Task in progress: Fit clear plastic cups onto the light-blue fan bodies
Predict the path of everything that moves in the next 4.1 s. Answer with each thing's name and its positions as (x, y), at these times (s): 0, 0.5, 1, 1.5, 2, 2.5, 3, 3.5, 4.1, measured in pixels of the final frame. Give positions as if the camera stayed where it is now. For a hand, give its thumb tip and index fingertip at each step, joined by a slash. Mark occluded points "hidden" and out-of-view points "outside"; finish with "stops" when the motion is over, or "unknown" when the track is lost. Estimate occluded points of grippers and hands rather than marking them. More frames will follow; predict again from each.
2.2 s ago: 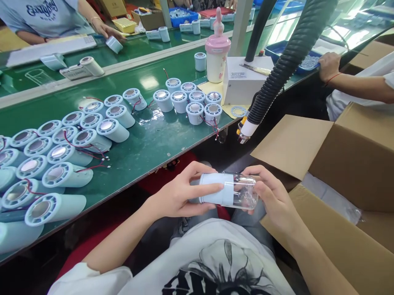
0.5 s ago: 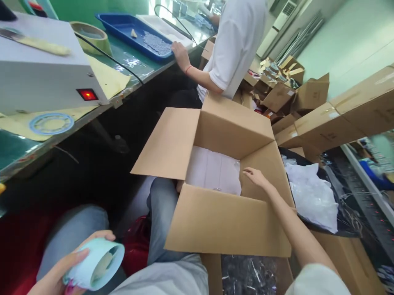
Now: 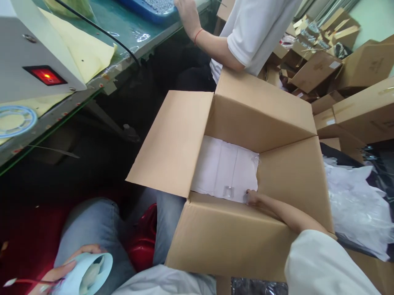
light-blue fan body: hidden (88, 292) outside outside outside outside outside outside outside
clear plastic cup: (249, 197) (246, 167) (112, 281) outside outside outside outside outside outside
right hand: (242, 195)/(243, 192) (239, 170)/(241, 172) outside unknown

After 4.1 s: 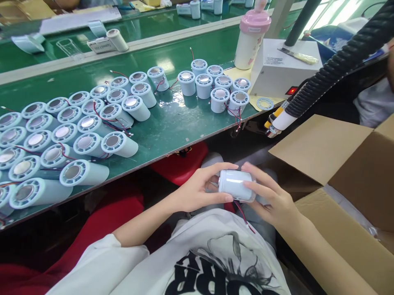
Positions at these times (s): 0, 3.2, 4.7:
light-blue fan body: (236, 184) (187, 55) (187, 55)
clear plastic cup: (238, 185) (187, 57) (187, 57)
light-blue fan body: hidden (211, 201) (233, 187)
clear plastic cup: hidden (233, 176) (239, 187)
left hand: (234, 202)/(239, 168) (202, 160)/(195, 168) (234, 213)/(240, 168)
right hand: (243, 203)/(246, 182) (234, 184)/(220, 175) (246, 203)/(242, 179)

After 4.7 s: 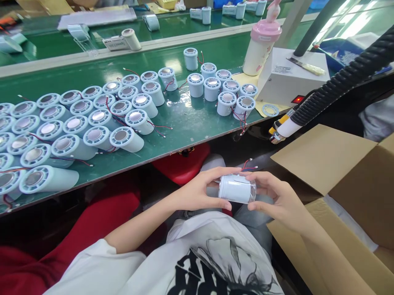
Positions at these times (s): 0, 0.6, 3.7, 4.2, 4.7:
light-blue fan body: (235, 188) (236, 189) hidden hidden (217, 47)
clear plastic cup: (241, 189) (241, 190) hidden hidden (220, 49)
right hand: (246, 205)/(244, 181) (250, 187)/(244, 179) unknown

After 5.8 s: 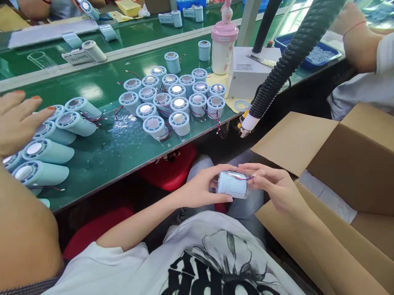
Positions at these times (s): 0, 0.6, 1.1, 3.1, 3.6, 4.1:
light-blue fan body: (232, 184) (228, 191) (228, 194) (117, 149) hidden hidden
clear plastic cup: (236, 185) (234, 191) (233, 194) (119, 151) hidden hidden
open cardboard box: (336, 184) (336, 184) (336, 184) (336, 184) (354, 177) (369, 164)
left hand: (236, 203)/(239, 171) (228, 215)/(237, 172) (226, 218)/(237, 175) (127, 138)/(127, 129) unknown
right hand: (249, 181)/(248, 187) (242, 206)/(239, 182) (241, 196)/(236, 182) unknown

